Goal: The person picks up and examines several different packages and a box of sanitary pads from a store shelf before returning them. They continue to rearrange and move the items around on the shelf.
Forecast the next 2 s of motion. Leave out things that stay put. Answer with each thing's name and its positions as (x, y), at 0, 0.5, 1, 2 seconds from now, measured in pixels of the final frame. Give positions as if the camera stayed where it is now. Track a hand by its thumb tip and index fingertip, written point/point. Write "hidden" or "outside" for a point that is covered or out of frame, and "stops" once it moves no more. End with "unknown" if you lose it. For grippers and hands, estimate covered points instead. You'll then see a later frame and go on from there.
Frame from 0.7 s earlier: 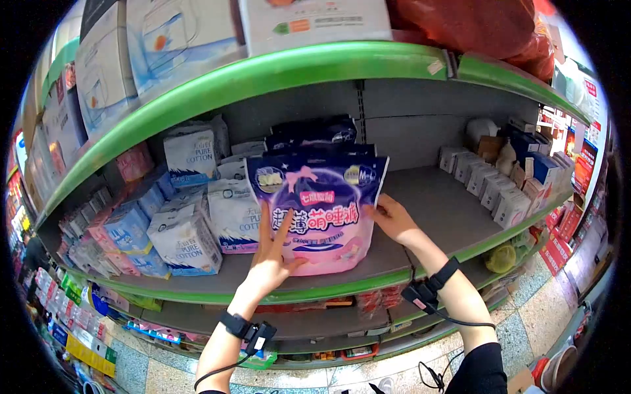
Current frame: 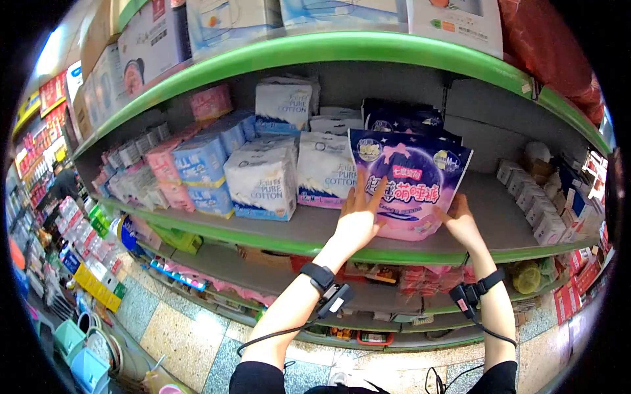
left hand: (381, 222)/(386, 177) (396, 294)/(385, 250) (262, 355)/(258, 327) (204, 308)/(207, 297)
right hand: (435, 208)/(448, 191) (465, 224)/(475, 205) (354, 330)/(355, 320) (251, 319)/(258, 318)

